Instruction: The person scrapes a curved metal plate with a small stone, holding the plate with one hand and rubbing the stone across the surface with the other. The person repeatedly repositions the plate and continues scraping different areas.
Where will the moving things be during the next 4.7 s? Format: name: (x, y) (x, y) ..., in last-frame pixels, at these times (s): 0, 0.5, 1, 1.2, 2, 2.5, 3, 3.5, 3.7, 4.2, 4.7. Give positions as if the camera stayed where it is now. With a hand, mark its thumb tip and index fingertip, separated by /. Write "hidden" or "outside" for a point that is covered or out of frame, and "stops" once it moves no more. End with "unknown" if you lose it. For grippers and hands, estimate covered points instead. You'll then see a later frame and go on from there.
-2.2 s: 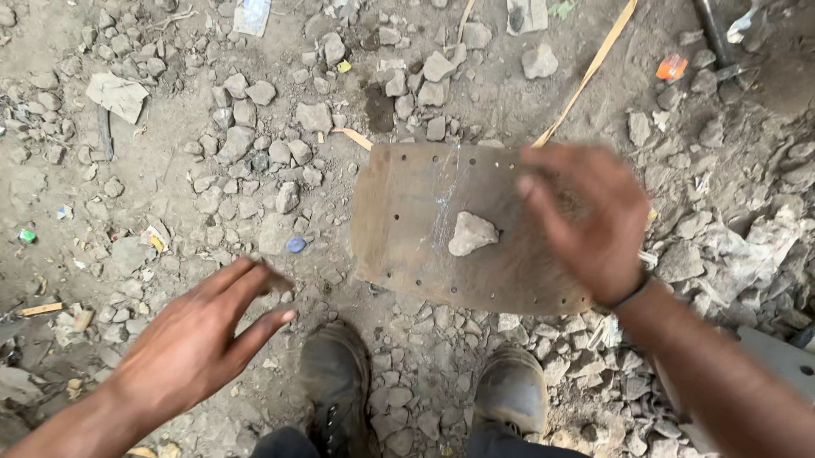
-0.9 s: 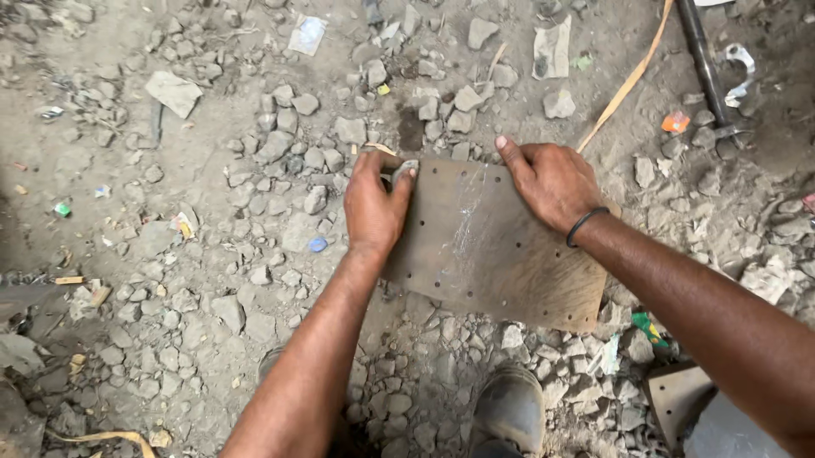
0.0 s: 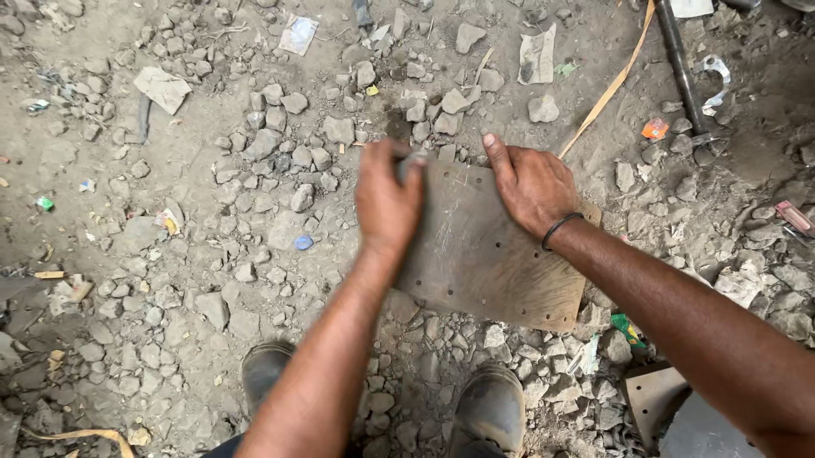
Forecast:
curved metal plate with holes: (481, 239) (481, 239) (480, 235) (474, 234) (472, 231) (469, 228) (475, 225) (470, 228) (470, 225) stops
small grey stone: (405, 165) (401, 163) (394, 159) (462, 177) (396, 159) (404, 169) (385, 176) (358, 189) (390, 192) (352, 170) (347, 198)
left hand: (425, 154)/(408, 152) (417, 152)/(408, 149) (404, 148)/(397, 149) (467, 175)/(455, 166) (407, 148)/(400, 144) (418, 165)/(406, 156) (396, 161)/(386, 151) (373, 178)/(365, 176) (396, 186)/(388, 188) (367, 162)/(361, 162) (357, 190)/(350, 191)
right hand: (491, 140)/(502, 187) (492, 134)/(500, 173) (491, 133)/(497, 170) (492, 130)/(496, 167) (493, 125)/(500, 162) (487, 124)/(498, 156) (493, 121)/(501, 156) (492, 120)/(504, 150) stops

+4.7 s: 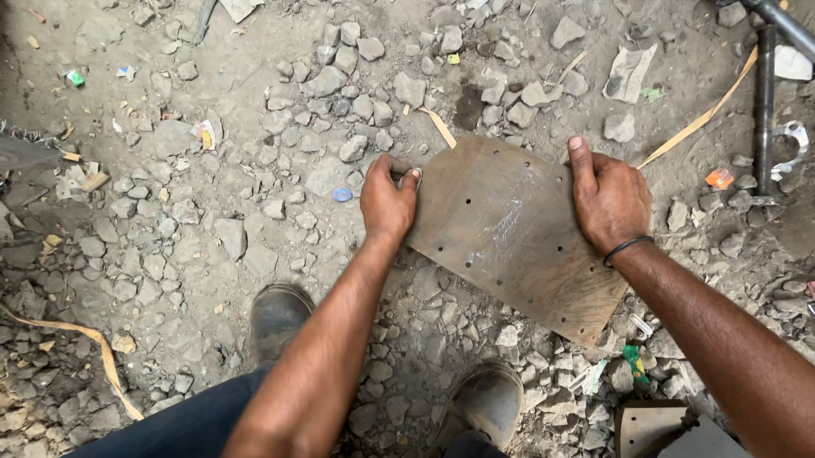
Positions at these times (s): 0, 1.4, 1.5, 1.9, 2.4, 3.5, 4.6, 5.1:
small grey stone: (402, 179) (413, 195) (404, 175) (409, 158) (435, 139) (542, 176) (497, 217) (514, 249)
left hand: (415, 174)/(408, 173) (426, 189)/(419, 191) (417, 161)/(408, 163) (427, 154)/(419, 153) (456, 134)/(440, 136) (540, 174)/(538, 159) (495, 226)/(494, 216) (531, 261)/(534, 244)

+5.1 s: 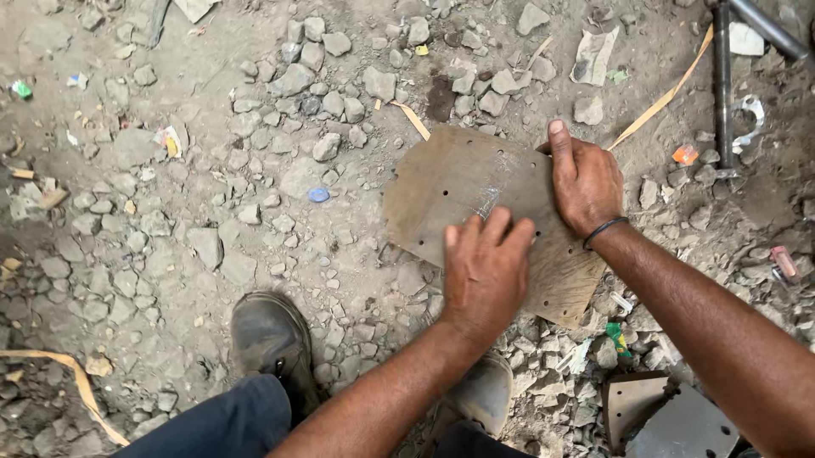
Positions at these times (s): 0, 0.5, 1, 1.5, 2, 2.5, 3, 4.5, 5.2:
small grey stone: (499, 237) (507, 245) (520, 200) (492, 214) (495, 283) (465, 274) (427, 258) (474, 291) (438, 263)
left hand: (517, 247)/(519, 230) (432, 170)/(430, 166) (379, 203)/(385, 214) (383, 193)/(412, 185) (381, 199)/(398, 210) (381, 200)/(403, 200) (378, 201)/(401, 198) (377, 200)/(396, 203) (376, 203)/(393, 208)
right hand: (557, 124)/(545, 154) (541, 192)/(538, 180) (516, 212)/(515, 189) (480, 223)/(482, 195) (496, 303)/(494, 278) (469, 292)/(469, 264) (435, 282)/(435, 255) (464, 320)/(464, 290) (456, 251)/(441, 237)

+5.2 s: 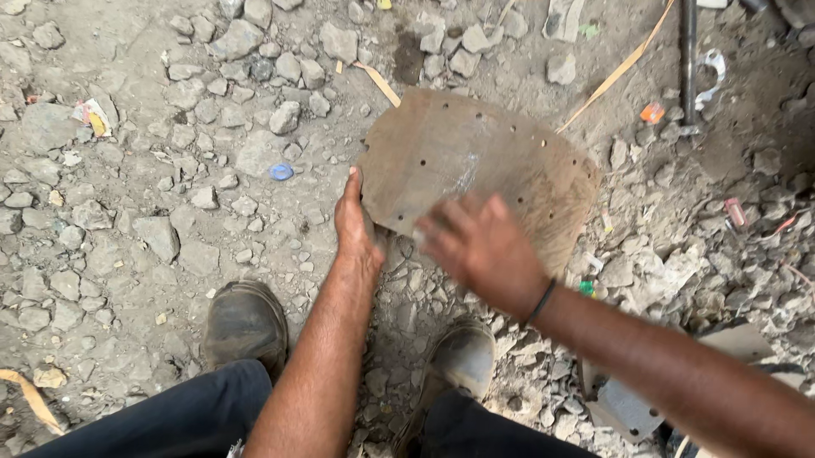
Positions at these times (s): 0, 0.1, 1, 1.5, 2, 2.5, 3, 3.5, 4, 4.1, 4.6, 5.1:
small grey stone: (427, 233) (468, 162) (418, 130) (402, 90) (353, 174) (374, 99) (385, 98) (380, 181) (377, 208) (418, 147) (460, 118) (461, 131)
left hand: (353, 173)/(370, 177) (354, 169)/(372, 171) (350, 171)/(369, 169) (337, 186)/(373, 181) (332, 184)/(364, 177) (330, 186)/(370, 180) (328, 179)/(366, 179) (333, 174)/(363, 176) (360, 165)/(376, 172) (359, 160)/(383, 164) (363, 150)/(378, 165) (365, 147)/(380, 165)
right hand: (445, 219)/(429, 206) (486, 155)/(480, 141) (419, 139)/(414, 130) (394, 122)/(387, 108) (364, 157)/(357, 147) (379, 124)/(375, 116) (388, 111)/(383, 102) (394, 179)/(394, 173) (398, 212)/(390, 196) (422, 158)/(421, 141) (451, 139)/(458, 123) (453, 143)/(461, 120)

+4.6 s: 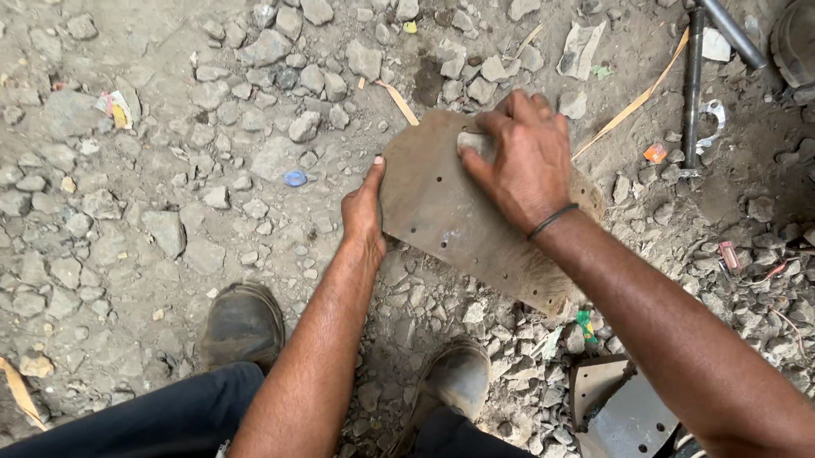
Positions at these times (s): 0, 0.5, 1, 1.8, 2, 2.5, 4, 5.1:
small grey stone: (475, 145) (476, 158) (430, 205) (441, 134) (404, 194) (429, 149) (491, 193) (491, 226)
right hand: (464, 164)/(473, 150) (467, 168)/(477, 148) (439, 200)/(435, 190) (453, 139)/(455, 123) (414, 203)/(416, 187) (438, 159)/(439, 151) (495, 196)/(491, 178) (484, 231)/(497, 209)

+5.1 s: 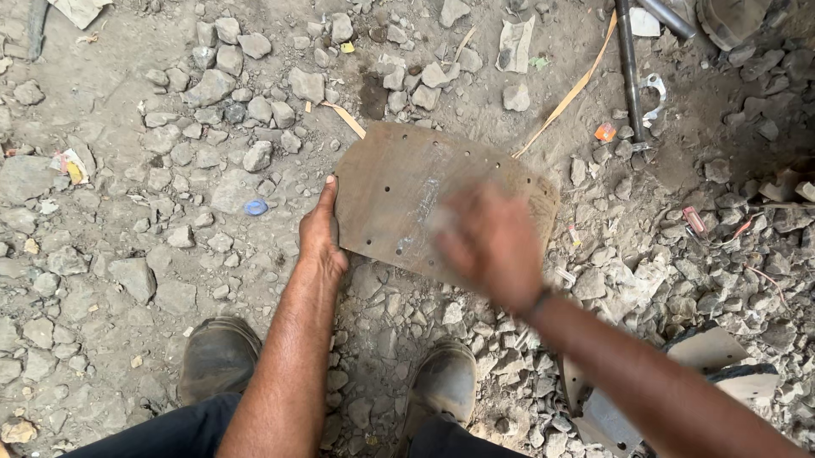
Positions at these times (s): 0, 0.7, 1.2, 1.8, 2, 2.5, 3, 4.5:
small grey stone: (444, 221) (439, 217) (417, 247) (436, 231) (488, 159) (456, 202) (433, 216) (432, 227)
right hand: (438, 227)/(447, 204) (434, 220)/(437, 192) (420, 247)/(413, 234) (443, 244)/(441, 222) (474, 166)/(485, 148) (460, 220)/(465, 195) (433, 222)/(427, 203) (430, 228)/(431, 202)

